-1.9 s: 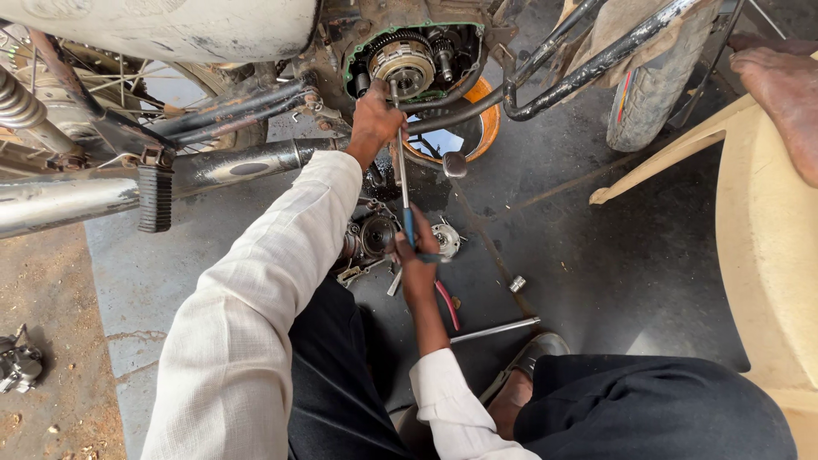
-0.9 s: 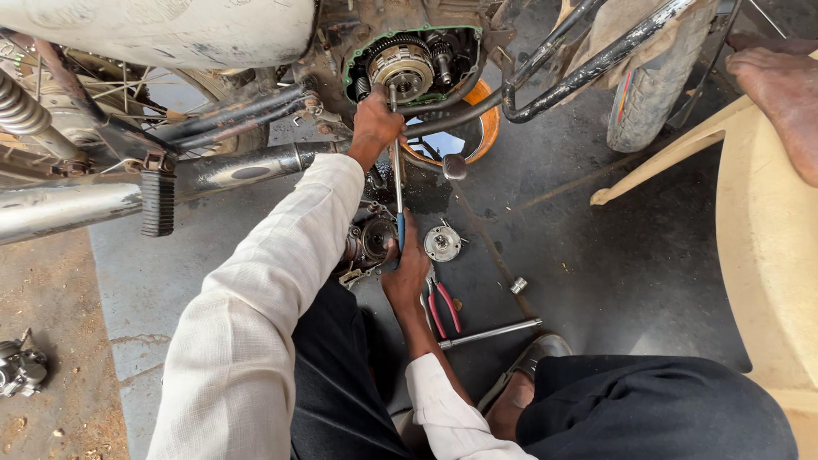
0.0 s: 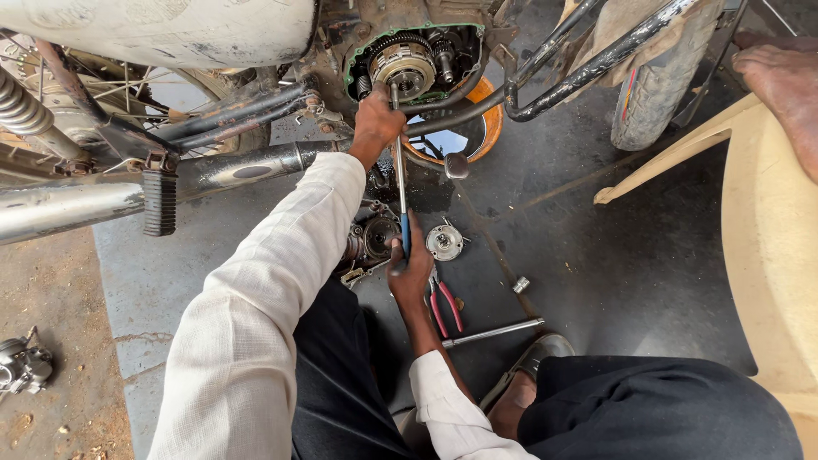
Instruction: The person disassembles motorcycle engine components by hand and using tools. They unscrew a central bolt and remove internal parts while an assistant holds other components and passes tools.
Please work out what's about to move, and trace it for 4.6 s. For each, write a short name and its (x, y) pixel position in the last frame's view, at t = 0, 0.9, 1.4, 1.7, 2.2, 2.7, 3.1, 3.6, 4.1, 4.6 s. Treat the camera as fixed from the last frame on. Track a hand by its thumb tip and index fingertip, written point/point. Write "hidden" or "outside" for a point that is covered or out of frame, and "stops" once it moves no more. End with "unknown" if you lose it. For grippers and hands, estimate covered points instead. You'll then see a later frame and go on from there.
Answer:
T-handle socket wrench with blue grip: (403, 192) (406, 189) (426, 187) (425, 183) (423, 180) (424, 184) (418, 187) stops
left hand: (394, 117)/(389, 94) (404, 111)/(396, 91) (416, 114)/(408, 95) (420, 108)/(409, 92) (416, 109)/(404, 83) (418, 115)/(406, 87) (417, 122)/(405, 86) stops
right hand: (398, 242)/(411, 212) (397, 241)/(412, 207) (422, 242)/(429, 210) (431, 233)/(430, 200) (418, 233)/(430, 200) (435, 234)/(431, 205) (414, 250)/(427, 205) (404, 248)/(416, 240) (398, 263)/(394, 244) (398, 257)/(406, 239)

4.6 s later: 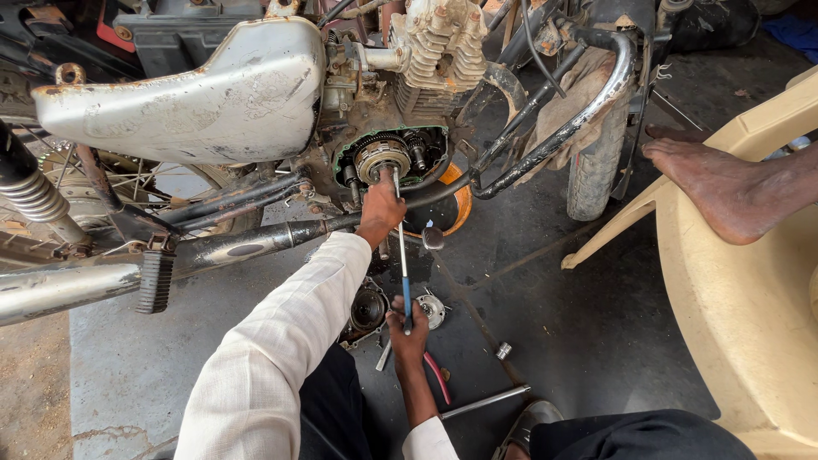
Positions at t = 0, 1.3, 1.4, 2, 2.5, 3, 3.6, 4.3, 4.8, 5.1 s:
left hand: (399, 202)/(385, 169) (409, 201)/(401, 207) (409, 201)/(401, 207) (408, 202)/(402, 207) (407, 201)/(402, 206) (408, 201)/(404, 206) (391, 175)/(386, 174) (389, 168)/(378, 178) stops
right hand: (389, 316)/(396, 299) (439, 301)/(410, 294) (433, 298)/(407, 295) (428, 298)/(408, 291) (425, 295)/(405, 284) (419, 293)/(404, 283) (416, 291)/(412, 281) stops

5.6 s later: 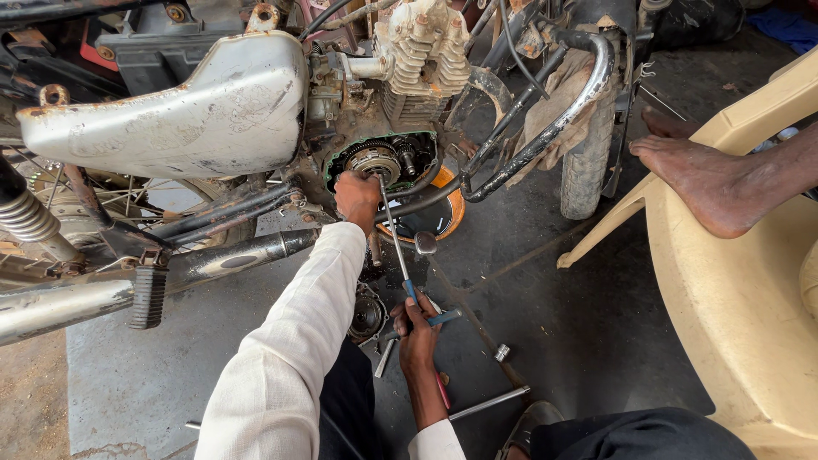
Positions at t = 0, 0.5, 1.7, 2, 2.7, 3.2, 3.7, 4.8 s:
right hand: (410, 297)/(405, 285) (409, 297)/(402, 285) (394, 297)/(397, 281) (393, 296)/(399, 278) (382, 308)/(396, 274) (395, 304)/(407, 278) (395, 304)/(402, 277) (388, 302)/(397, 275)

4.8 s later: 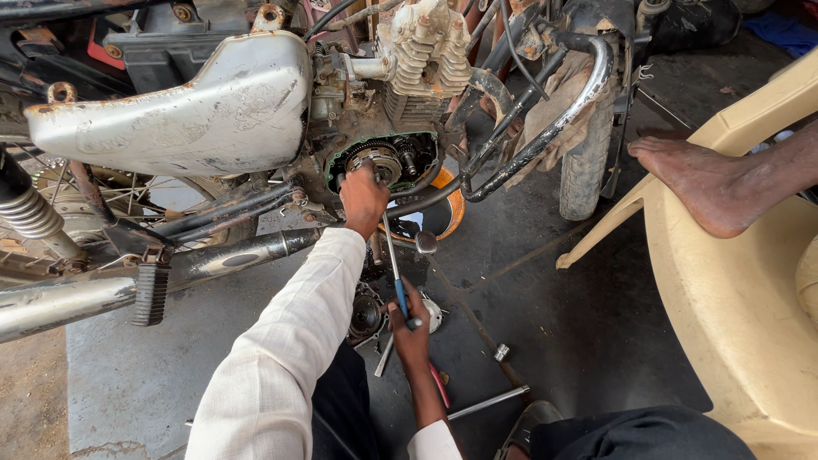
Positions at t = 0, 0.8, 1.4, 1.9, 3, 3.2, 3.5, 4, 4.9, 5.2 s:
left hand: (380, 184)/(374, 172) (370, 179)/(357, 183) stops
right hand: (390, 304)/(400, 278) (392, 310)/(399, 284) (392, 310)/(400, 284) (394, 311)/(399, 282) (400, 307)/(397, 284) (400, 304)/(395, 285) (391, 307)/(392, 283) (378, 309)/(385, 281) (376, 312)/(386, 283) (377, 314)/(383, 287)

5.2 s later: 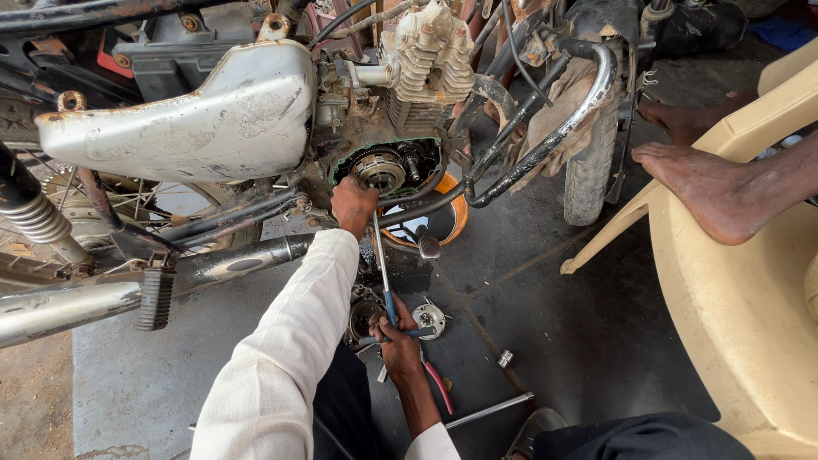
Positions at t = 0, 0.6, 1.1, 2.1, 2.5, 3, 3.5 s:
right hand: (379, 320)/(385, 292) (385, 318)/(381, 293) (390, 315)/(381, 292) (389, 317)/(384, 293) (405, 312)/(390, 292) (397, 311)/(385, 291) (380, 317)/(391, 287)

